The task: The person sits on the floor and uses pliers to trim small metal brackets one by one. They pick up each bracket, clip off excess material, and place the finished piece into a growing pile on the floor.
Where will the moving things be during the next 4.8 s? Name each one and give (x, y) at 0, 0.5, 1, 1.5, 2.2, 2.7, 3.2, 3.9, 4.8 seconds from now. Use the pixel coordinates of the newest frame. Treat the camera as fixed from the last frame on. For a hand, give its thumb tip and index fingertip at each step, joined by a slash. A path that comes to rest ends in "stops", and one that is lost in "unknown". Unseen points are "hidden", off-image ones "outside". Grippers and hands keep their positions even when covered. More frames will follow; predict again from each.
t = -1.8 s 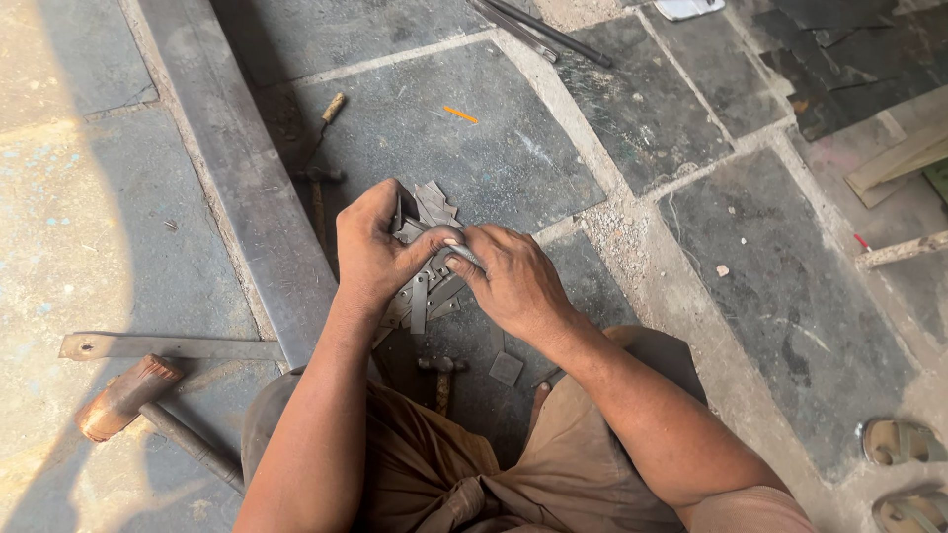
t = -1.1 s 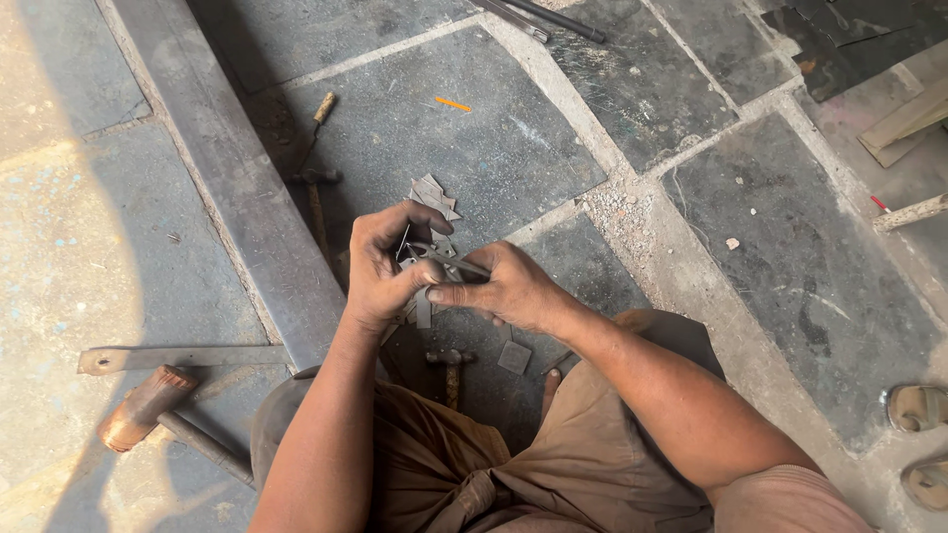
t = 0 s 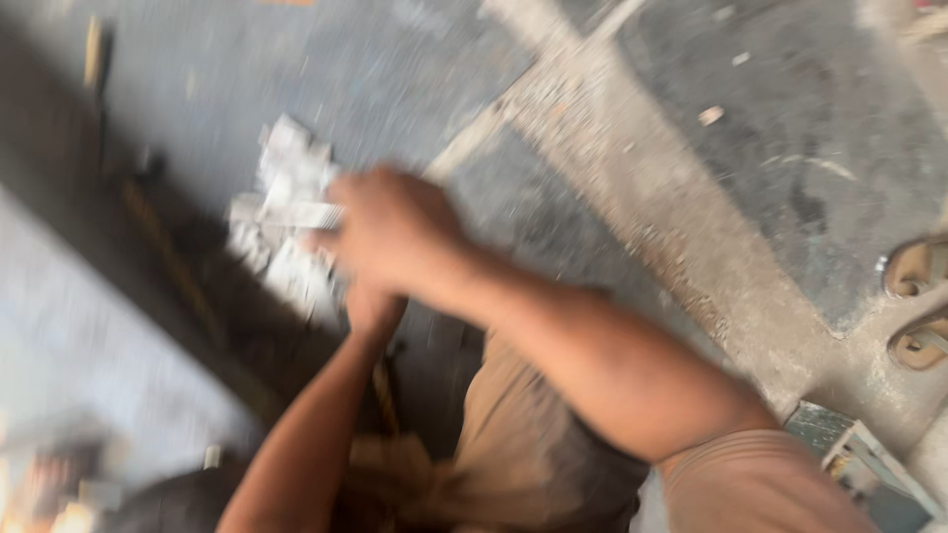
steel pliers: (308, 216) (318, 219) (333, 172) (328, 109) (212, 257) (206, 221) (215, 228) (360, 181) (356, 153)
flat metal bracket: hidden hidden hidden (222, 181) (75, 207) (101, 190) (113, 199) (189, 259) hidden
left hand: (405, 276)/(399, 267) (419, 270)/(404, 259) (414, 245)/(407, 237) (198, 173)/(122, 129) (103, 193)/(89, 176) (109, 196)/(101, 170) (117, 199)/(107, 165) (277, 232)/(236, 194) (461, 235)/(447, 205)
right hand: (311, 245)/(353, 233) (325, 253)/(378, 233) (334, 198)/(386, 196) (327, 133)/(363, 139) (203, 272)/(217, 264) (199, 250)/(239, 241) (207, 274)/(267, 264) (347, 232)/(398, 217) (357, 189)/(404, 177)

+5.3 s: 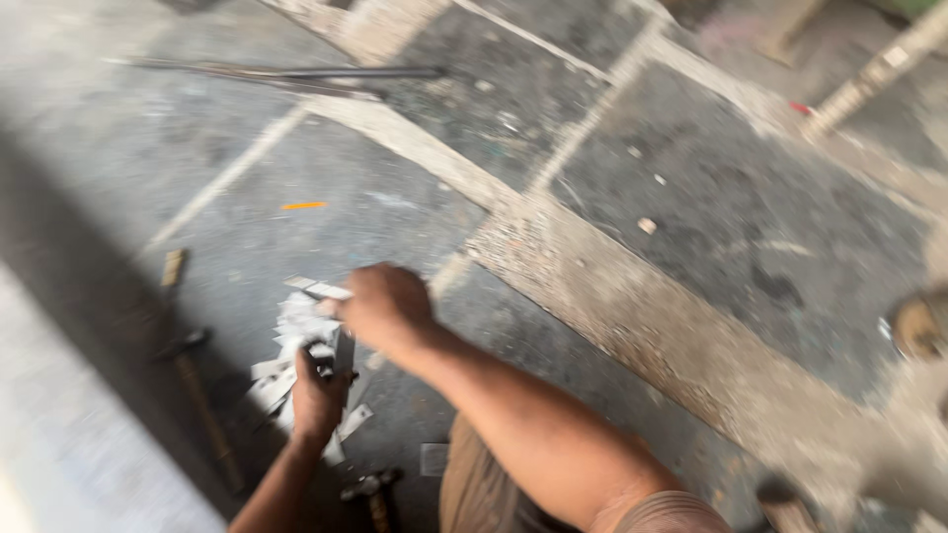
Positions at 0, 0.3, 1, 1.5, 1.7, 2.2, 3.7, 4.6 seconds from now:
steel pliers: (327, 290) (311, 297) (255, 347) (240, 373) (243, 377) (248, 397) (345, 421) (345, 421)
flat metal bracket with rivet: (342, 360) (185, 372) (168, 374) (157, 387) (161, 389) (154, 425) (137, 450) hidden
left hand: (351, 361)/(327, 341) (209, 378)/(193, 353) (179, 372)/(179, 355) (165, 388)/(157, 368) (169, 390)/(163, 367) (162, 391)/(155, 376) (135, 433)/(148, 435) (139, 449)/(152, 457)
right hand: (328, 305)/(359, 313) (304, 317)/(339, 316) (238, 373)/(266, 363) (223, 397)/(257, 387) (222, 407)/(261, 395) (228, 435)/(270, 409) (476, 356)/(496, 329) (485, 417)/(481, 423)

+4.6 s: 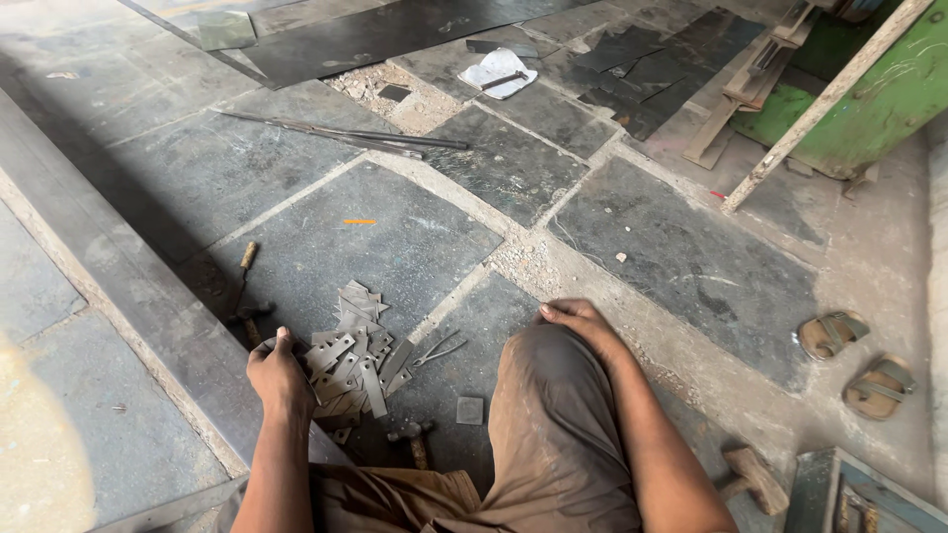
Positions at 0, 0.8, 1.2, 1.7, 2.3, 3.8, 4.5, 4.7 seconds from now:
flat metal bracket with rivet: hidden (294, 364) (314, 350) (304, 354) (301, 338) (286, 344) stops
left hand: (283, 326)/(286, 338) (269, 330)/(273, 334) (291, 312)/(290, 313) (290, 325)/(280, 324) (279, 312)/(281, 308) (265, 322)/(265, 318) stops
right hand: (543, 303)/(536, 317) (370, 324)/(378, 314) (373, 323)/(375, 311) (376, 333)/(373, 310) (383, 340)/(383, 322) (358, 308)/(410, 311) (369, 309)/(406, 304) (374, 331)/(401, 317)

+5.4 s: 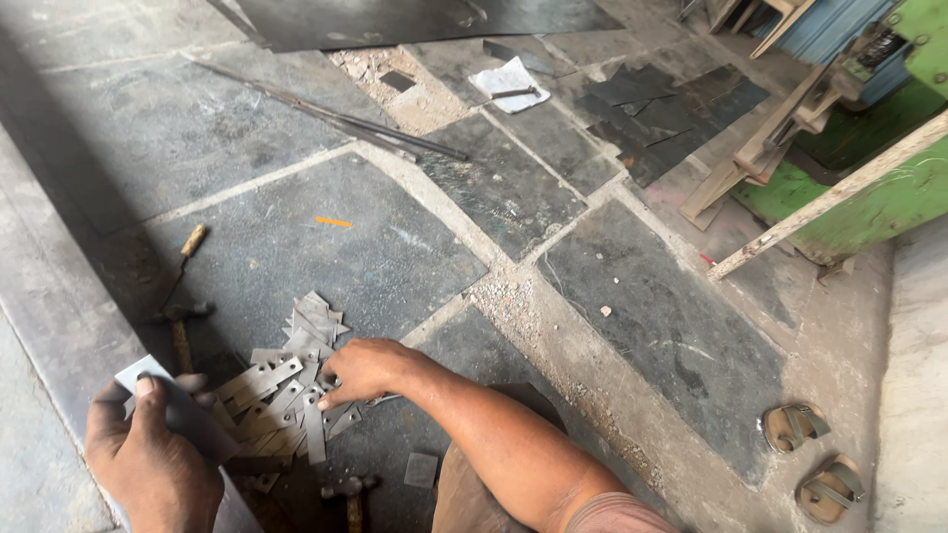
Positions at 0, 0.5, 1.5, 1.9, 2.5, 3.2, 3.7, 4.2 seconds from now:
right hand: (323, 414)/(332, 384) (326, 412)/(333, 380) (328, 389)/(358, 366) (326, 357)/(364, 350) (331, 316)/(368, 341) (334, 302)/(356, 322) (331, 312)/(358, 330) (329, 320)/(358, 336)

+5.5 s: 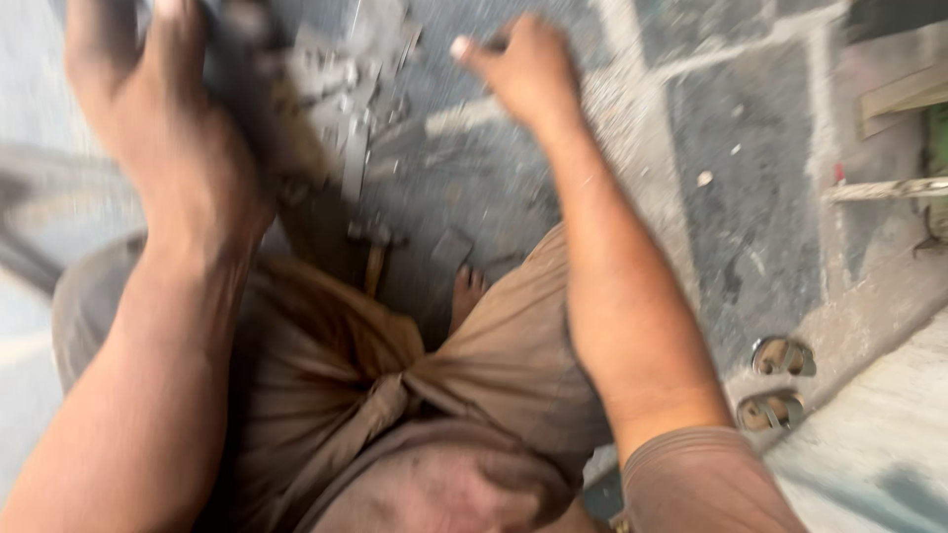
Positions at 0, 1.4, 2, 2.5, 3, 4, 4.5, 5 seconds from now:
flat metal bracket with rivet: (230, 74) (143, 52) hidden hidden hidden (271, 152) (79, 44) (152, 62)
ball-peen hammer with yellow patterned handle: (375, 266) (428, 237) outside outside (303, 475) (329, 329) (318, 256) (343, 296)
left hand: outside/(205, 1) outside/(115, 22) unknown
right hand: (456, 53)/(489, 72) (419, 184)/(430, 162) (736, 122)/(844, 96) outside/(592, 448) (192, 351)/(220, 340) (282, 314)/(300, 306) (264, 282)/(287, 266) (281, 295)/(293, 285)

